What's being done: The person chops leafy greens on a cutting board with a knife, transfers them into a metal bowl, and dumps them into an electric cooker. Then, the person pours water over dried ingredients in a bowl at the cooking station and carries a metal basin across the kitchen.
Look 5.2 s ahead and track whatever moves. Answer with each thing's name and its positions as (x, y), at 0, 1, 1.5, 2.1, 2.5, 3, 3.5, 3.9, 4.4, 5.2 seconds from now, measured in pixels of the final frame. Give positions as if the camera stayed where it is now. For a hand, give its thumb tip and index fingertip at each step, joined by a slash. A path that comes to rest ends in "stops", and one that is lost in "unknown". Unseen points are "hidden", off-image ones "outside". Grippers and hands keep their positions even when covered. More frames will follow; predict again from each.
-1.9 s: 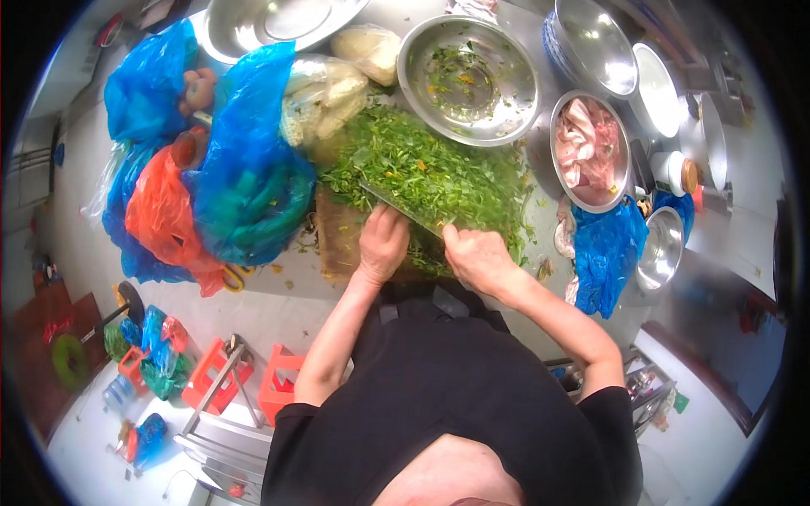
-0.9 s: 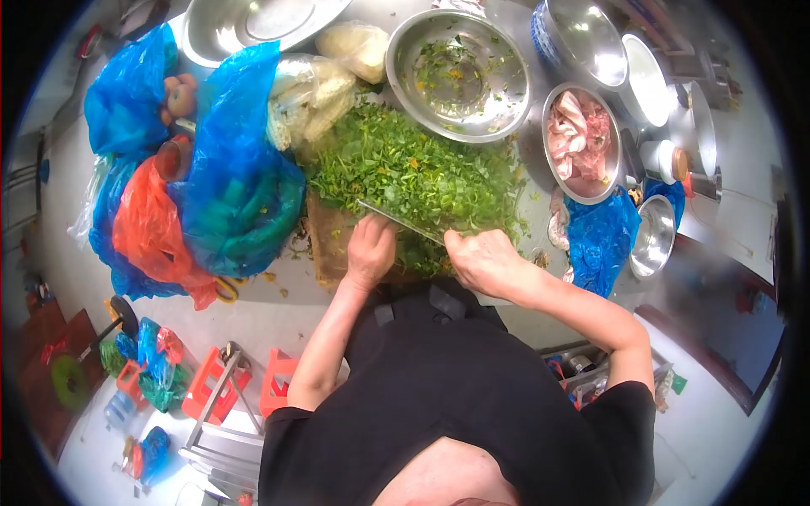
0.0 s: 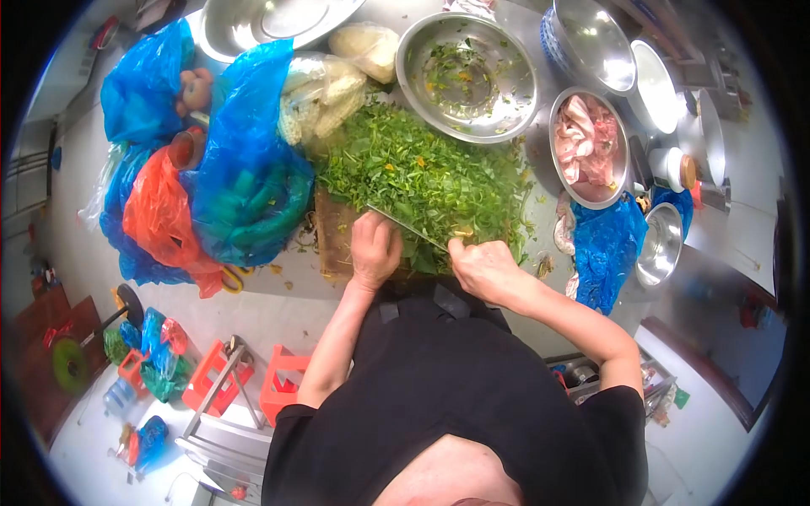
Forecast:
cleaver with red handle: (413, 230) (400, 234) (397, 213) (365, 255) (362, 230) (406, 200) (395, 221) (394, 221) (435, 242) (436, 225)
long thin green stem: hidden hidden hidden hidden hidden (322, 291) (215, 331) (134, 324) hidden hidden
left hand: (392, 231)/(389, 219) (393, 238)/(390, 228) (372, 246)/(369, 228) (380, 282)/(385, 268) (371, 285)/(378, 276) (282, 277)/(275, 274) (204, 344)/(204, 340) (127, 329)/(126, 324) (183, 187)/(167, 179) (369, 216)/(342, 203)
right hand: (465, 263)/(467, 257) (457, 261)/(457, 253) (434, 247)/(439, 242) (416, 270)/(416, 264) (406, 253)/(410, 247) (441, 234)/(448, 230) (430, 247)/(439, 242) (427, 248)/(437, 242) (458, 268)/(464, 267) (467, 262)/(474, 262)

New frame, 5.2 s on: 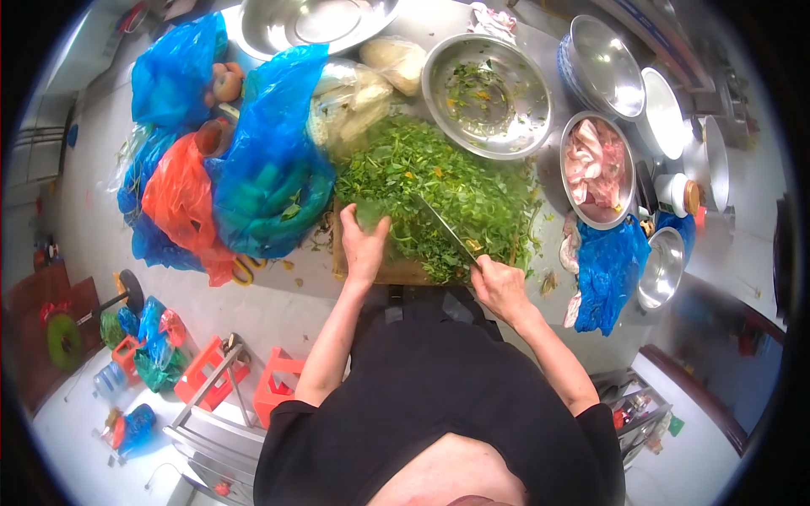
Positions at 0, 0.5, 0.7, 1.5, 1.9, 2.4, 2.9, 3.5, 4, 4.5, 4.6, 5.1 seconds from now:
cleaver with red handle: (449, 233) (444, 225) (422, 221) (392, 224) (392, 240) (393, 232) (377, 243) (401, 241) (370, 243) (534, 227) (520, 229) (492, 221)
left hand: (386, 220)/(361, 206) (390, 216)/(383, 202) (394, 246)/(403, 228) (390, 263)/(400, 247) (385, 265)/(395, 246) (383, 270)/(391, 252) (380, 262)/(381, 246) (384, 263)/(382, 255) (377, 271)/(381, 262) (456, 226)/(416, 183) (474, 236)/(445, 180) (480, 247)/(460, 197)
right hand: (476, 271)/(483, 270) (475, 265)/(482, 264) (456, 263)/(464, 262) (425, 251)/(432, 250) (437, 270)/(440, 265) (436, 266)/(441, 262) (421, 274)/(422, 266) (445, 272)/(450, 268) (410, 266)/(417, 264) (529, 263)/(535, 265) (517, 262)/(522, 261) (494, 266)/(492, 259)

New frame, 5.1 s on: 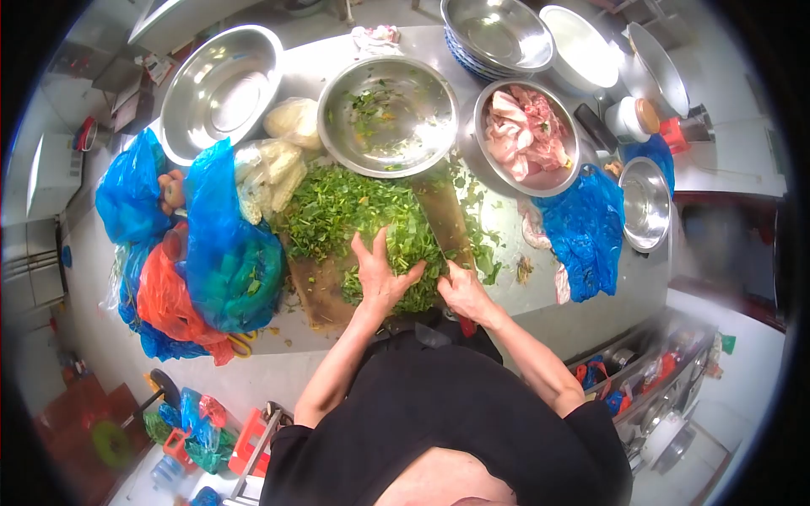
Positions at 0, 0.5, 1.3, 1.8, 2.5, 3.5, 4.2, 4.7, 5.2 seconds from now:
cleaver with red handle: (428, 235) (425, 139) (454, 208) (429, 194) (416, 154) (518, 253) (528, 271) (433, 234) (381, 215)
chopped leafy greens: (380, 228) (387, 175) (368, 235) (395, 235) (395, 201) (412, 256) (412, 256) (409, 266) (398, 266)
left hand: (422, 265)/(383, 226) (410, 149)/(373, 103) (310, 235)/(289, 231) (405, 204)/(362, 180) (413, 158)/(378, 133) (467, 231)/(474, 225) (483, 262)/(489, 252) (393, 252)/(394, 229) (392, 258)/(393, 249)
right hand: (443, 278)/(441, 271) (435, 176)/(431, 175) (483, 250)/(483, 243) (451, 233)/(451, 230) (428, 200)/(427, 190) (518, 293)/(522, 295) (521, 310)/(525, 314) (459, 276)/(464, 275) (414, 240)/(418, 237)

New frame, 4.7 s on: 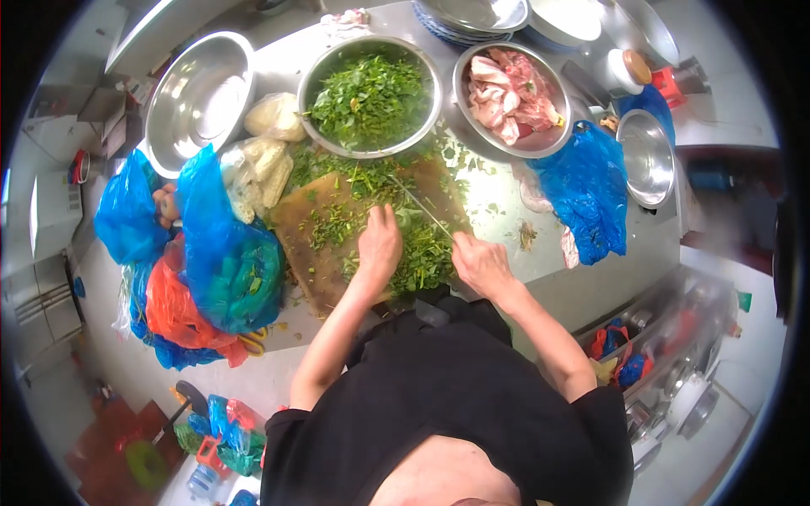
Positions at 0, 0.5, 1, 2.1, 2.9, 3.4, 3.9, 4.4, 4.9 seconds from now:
cleaver with red handle: (424, 209) (371, 196) (357, 203) (357, 212) (439, 174) (362, 193) (362, 205) (392, 185) (423, 196)
chopped leafy greens: (402, 244) (391, 245) (387, 241) (385, 240) (406, 238) (402, 246) stops
left hand: (389, 232)/(386, 209) (388, 239)/(388, 229) (386, 241)/(385, 229) (378, 246)/(375, 243) (389, 198)/(383, 199) (380, 232)/(379, 226) (376, 231)/(375, 229) (401, 244)/(409, 212) (365, 240)/(353, 199)
right hand: (456, 249)/(461, 247) (407, 217)/(410, 213) (393, 226)/(398, 221) (398, 239)/(404, 238) (449, 218)/(453, 215) (396, 213)/(400, 211) (385, 224)/(392, 222) (420, 239)/(411, 215) (447, 250)/(448, 222)

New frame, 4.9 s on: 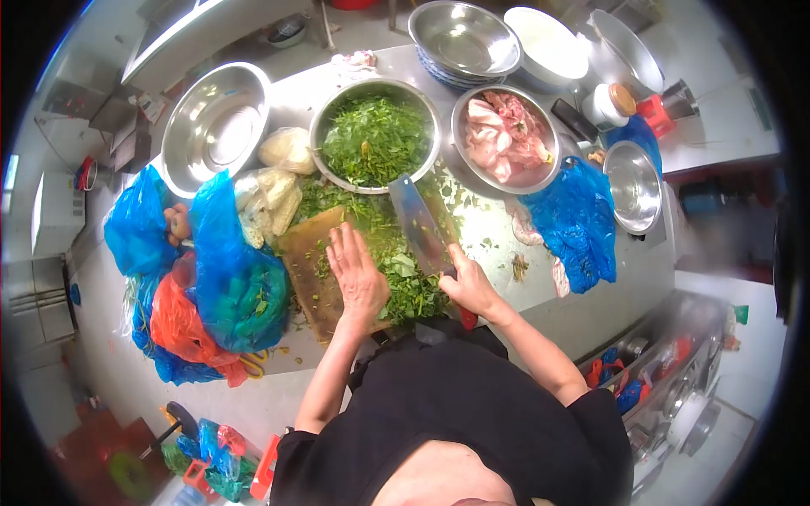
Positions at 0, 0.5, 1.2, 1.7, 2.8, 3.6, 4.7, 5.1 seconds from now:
cleaver with red handle: (423, 229) (404, 234) (388, 250) (539, 202) (569, 215) stops
steel bowl with bits of greens: (375, 135) (375, 135) (375, 135) (375, 135) (375, 135) (443, 201) (511, 260) (510, 251)
chopped leafy greens: (400, 275) (400, 275) (400, 275) (400, 275) (400, 275) (343, 259) (402, 269) (400, 271)
left hand: (369, 269)/(359, 230) (412, 268)/(430, 236) (307, 230)/(363, 213) (372, 259)/(387, 266) (334, 185)/(314, 179) (336, 207)/(296, 204) (404, 250)/(410, 235) (381, 322)/(365, 264)
right hand: (444, 278)/(445, 253) (447, 297)/(431, 250) (435, 280)/(428, 277) (531, 256)/(536, 243) (431, 166)/(440, 163) (502, 226)/(506, 230) (539, 299)/(540, 306) (484, 333)/(483, 324)

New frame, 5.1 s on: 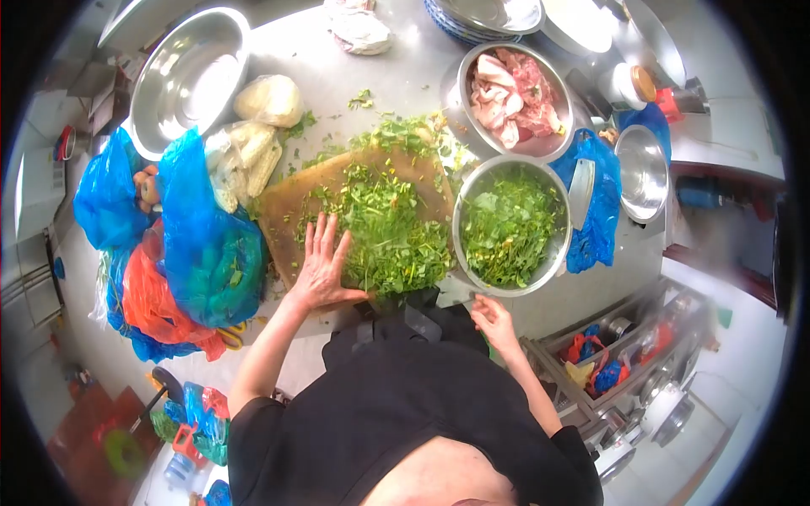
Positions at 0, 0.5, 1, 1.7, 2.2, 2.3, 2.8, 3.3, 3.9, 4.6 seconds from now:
chopped leafy greens: (390, 243) (398, 241) (393, 216) (531, 220) (512, 228) stops
left hand: (367, 296)/(351, 231) (382, 264)/(362, 203) (390, 230)/(401, 195) (522, 232)/(530, 207) (491, 232)/(492, 210) (481, 223)/(478, 209) (319, 279)/(287, 258) (406, 196)/(366, 166) (345, 189)/(304, 163) (384, 207)/(375, 184)
right hand: (476, 310)/(475, 300) (413, 299)/(442, 246) (387, 242)/(409, 191) (527, 250)/(548, 208) (554, 250)/(553, 237) (528, 227)/(531, 226) (350, 308)/(324, 280) (410, 225)/(412, 198) (526, 247)/(522, 230) (403, 248)/(405, 210)

